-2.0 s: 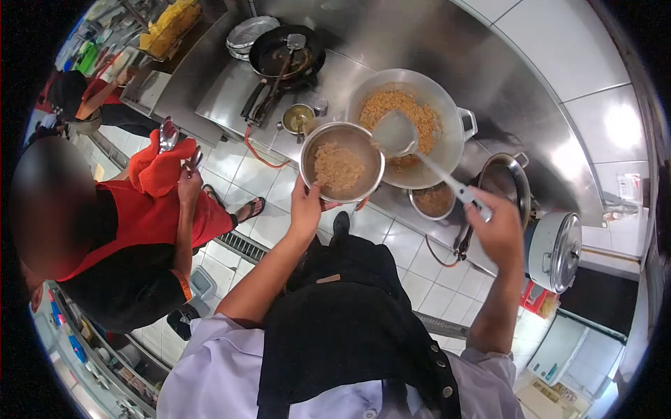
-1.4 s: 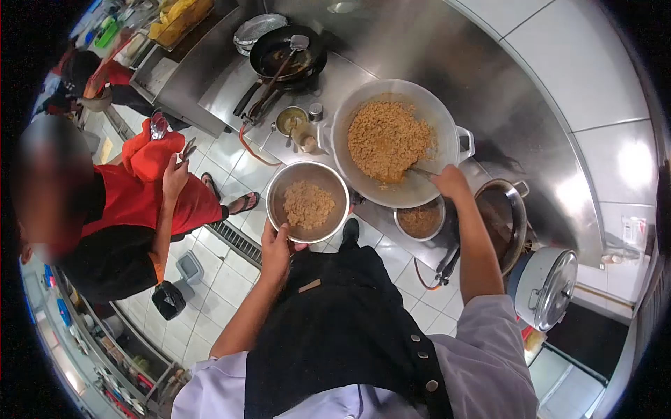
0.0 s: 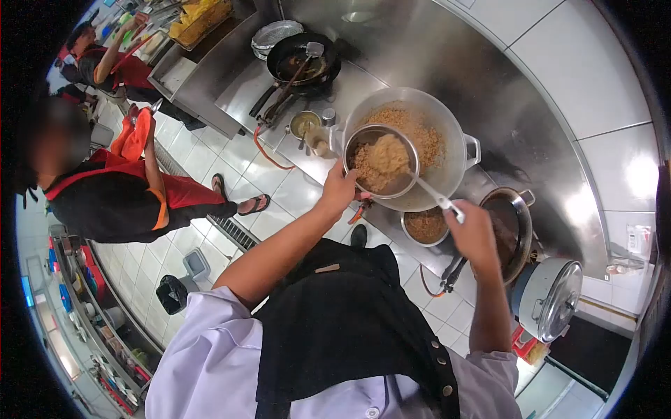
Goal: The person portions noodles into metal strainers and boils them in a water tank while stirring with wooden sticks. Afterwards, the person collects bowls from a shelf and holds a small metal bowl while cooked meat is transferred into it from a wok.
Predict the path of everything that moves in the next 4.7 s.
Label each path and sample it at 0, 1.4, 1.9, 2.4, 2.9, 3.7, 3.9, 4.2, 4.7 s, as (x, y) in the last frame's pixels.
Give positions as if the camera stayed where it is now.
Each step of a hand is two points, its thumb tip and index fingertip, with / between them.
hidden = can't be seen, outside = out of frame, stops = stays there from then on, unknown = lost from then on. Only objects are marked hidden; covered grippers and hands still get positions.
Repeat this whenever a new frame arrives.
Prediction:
small steel bowl: (381, 161) (333, 185) (329, 191) (356, 178) (388, 170) (336, 170) (321, 179) (305, 193) (316, 191)
long metal slotted ladle: (414, 178) (448, 170) (427, 165) (442, 167) (425, 188) (448, 181) (442, 191) (420, 187) (409, 175)
left hand: (355, 170)/(358, 158) (309, 205)/(307, 188) (305, 210)/(302, 195) (332, 193)/(331, 176) (360, 181)/(363, 163) (311, 188)/(311, 173) (298, 198)/(297, 184) (284, 216)/(281, 201) (292, 210)/(289, 195)
right hand: (449, 211)/(454, 204) (463, 178)/(470, 175) (440, 179)/(447, 174) (470, 198)/(472, 195) (453, 230)/(457, 219) (485, 209)/(491, 203) (463, 195)/(471, 191) (426, 190)/(430, 193) (424, 190)/(427, 191)

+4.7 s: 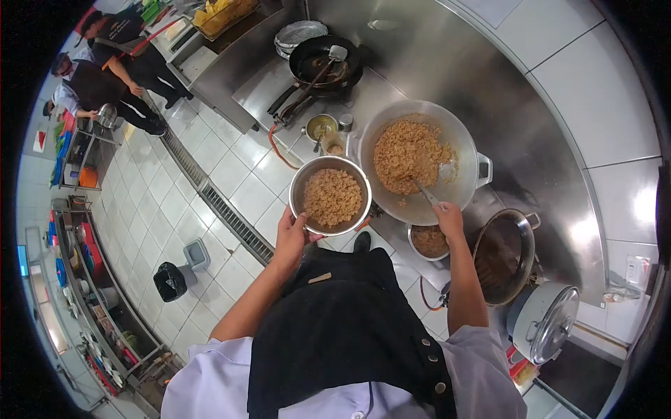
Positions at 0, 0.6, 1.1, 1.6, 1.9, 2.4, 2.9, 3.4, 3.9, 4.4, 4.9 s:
small steel bowl: (330, 196) (363, 189) (376, 185) (349, 184) (306, 192) (316, 194) (341, 186) stops
long metal slotted ladle: (421, 189) (448, 183) (438, 187) (380, 207) (332, 207) (335, 195) (378, 178) (436, 175) (441, 181) (451, 192) (418, 193)
left hand: (304, 213)/(303, 198) (341, 199)/(337, 183) (351, 195)/(348, 175) (325, 198)/(324, 182) (287, 211)/(284, 194) (296, 205)/(296, 194) (328, 199)/(322, 189) (325, 199)/(318, 194) (330, 200)/(320, 197) (335, 208)/(325, 199) (327, 204)/(322, 196)
right hand: (435, 205)/(437, 206) (473, 219)/(474, 220) (478, 234)/(481, 232) (414, 245)/(417, 240) (370, 249)/(369, 238) (367, 240)/(367, 229) (403, 233)/(408, 223) (453, 207)/(461, 205) (465, 198)/(469, 188) (480, 194)/(488, 194) (439, 202)/(448, 205)

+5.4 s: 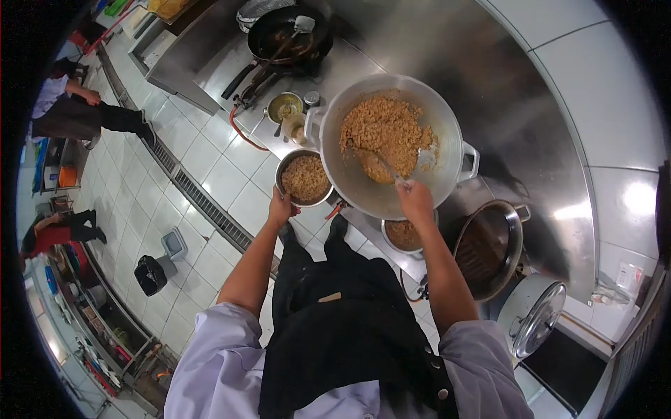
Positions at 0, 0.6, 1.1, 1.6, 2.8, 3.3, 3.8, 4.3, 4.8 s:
long metal slotted ladle: (385, 166) (393, 168) (384, 190) (316, 209) (350, 198) (398, 188) (394, 164) (395, 168) (393, 191)
left hand: (288, 192)/(282, 183) (279, 181)/(280, 179) (273, 180)/(279, 181) (259, 175)/(278, 183) (270, 182)/(278, 184) (272, 187)/(280, 184) stops
right hand: (398, 182)/(405, 191) (411, 199)/(418, 203) (399, 230)/(407, 234) (340, 255)/(350, 258) (393, 252)/(395, 253) (422, 203)/(437, 201) (405, 181)/(413, 186) (413, 200)/(420, 204) (411, 231)/(419, 234)

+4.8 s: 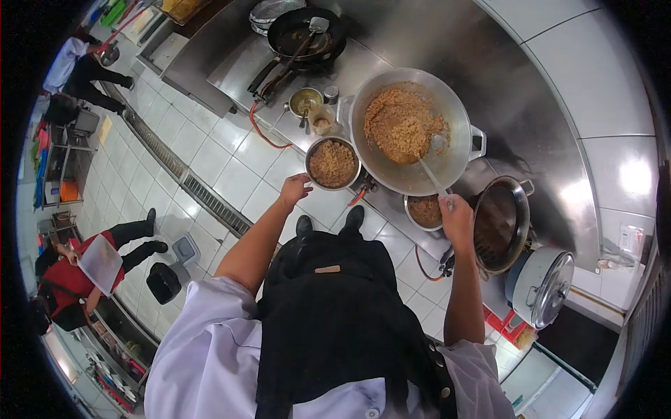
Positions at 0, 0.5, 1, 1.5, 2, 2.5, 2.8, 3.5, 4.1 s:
long metal slotted ladle: (424, 166) (423, 171) (418, 169) (361, 184) (335, 184) (369, 180) (457, 153) (420, 133) (425, 143)
left hand: (307, 177)/(308, 175) (307, 178)/(311, 177) (307, 178)/(309, 176) (293, 170)/(308, 177) (288, 170)/(309, 176) (304, 172)/(309, 176) (315, 176)/(310, 176) (309, 180)/(306, 170) (307, 173)/(309, 169)
right hand: (443, 198)/(448, 201) (441, 205)/(446, 210) (438, 205)/(442, 208) (390, 219)/(395, 221) (360, 207)/(358, 219) (415, 217)/(412, 226) (481, 174)/(488, 177) (441, 146)/(445, 141) (455, 167)/(461, 162)

